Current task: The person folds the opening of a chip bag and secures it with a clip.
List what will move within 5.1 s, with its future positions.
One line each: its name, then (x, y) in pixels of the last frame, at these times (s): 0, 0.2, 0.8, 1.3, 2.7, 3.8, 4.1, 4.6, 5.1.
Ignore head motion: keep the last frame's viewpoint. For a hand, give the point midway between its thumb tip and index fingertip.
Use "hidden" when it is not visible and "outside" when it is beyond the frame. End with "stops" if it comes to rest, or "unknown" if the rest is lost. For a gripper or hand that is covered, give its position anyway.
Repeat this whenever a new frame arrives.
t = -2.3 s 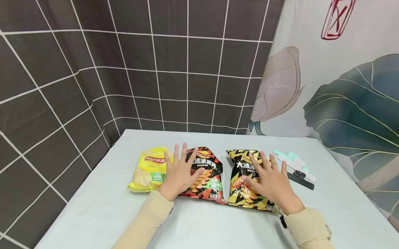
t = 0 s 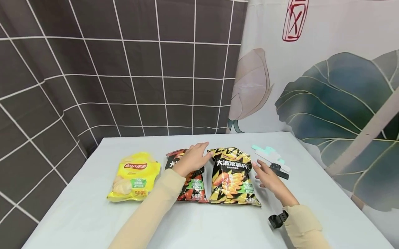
left hand: (214, 147) (216, 147) (223, 148) (226, 150) (228, 152) (230, 151) (231, 150) stops

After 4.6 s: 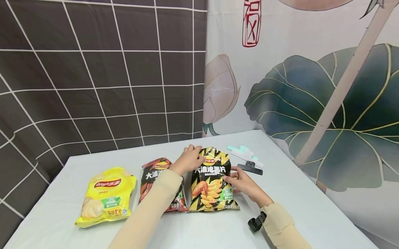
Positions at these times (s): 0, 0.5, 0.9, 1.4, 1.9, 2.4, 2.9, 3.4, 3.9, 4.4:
black and yellow chip bag: (211, 181) (211, 182) (211, 183) (212, 185) (212, 187) (212, 188) stops
left hand: (206, 152) (207, 152) (208, 153) (209, 154) (210, 155) (210, 156) (211, 157) (212, 158) (215, 157) (217, 157)
right hand: (229, 173) (230, 176) (230, 177) (230, 179) (230, 181) (231, 181) (231, 182) (232, 184) (232, 184) (235, 173)

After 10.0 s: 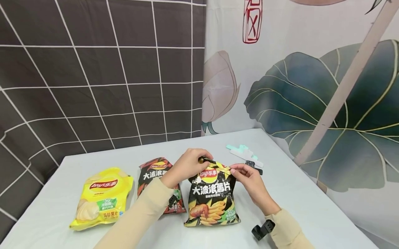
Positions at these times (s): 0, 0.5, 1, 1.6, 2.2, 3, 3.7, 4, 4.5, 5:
right hand: (233, 170) (236, 164) (248, 157) (248, 160) (249, 163) stops

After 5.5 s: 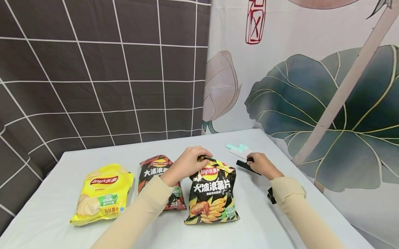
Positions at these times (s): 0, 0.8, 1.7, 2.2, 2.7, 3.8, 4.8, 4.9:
black bag clip: (248, 166) (242, 162) (232, 158) (229, 157) (227, 157) (225, 161) stops
right hand: (250, 162) (243, 157) (235, 151) (231, 150) (230, 151) (226, 154) (224, 156) (224, 156)

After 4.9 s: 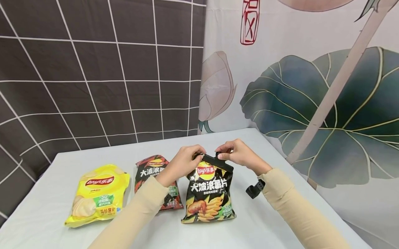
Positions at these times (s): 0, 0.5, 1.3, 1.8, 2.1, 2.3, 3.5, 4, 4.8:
left hand: (207, 155) (207, 156) (208, 155) (207, 154) (203, 153) (201, 153) (185, 158) (190, 163) (191, 167)
right hand: (220, 155) (219, 156) (219, 156) (218, 155) (218, 155) (218, 154) (222, 159) (224, 158) (226, 174)

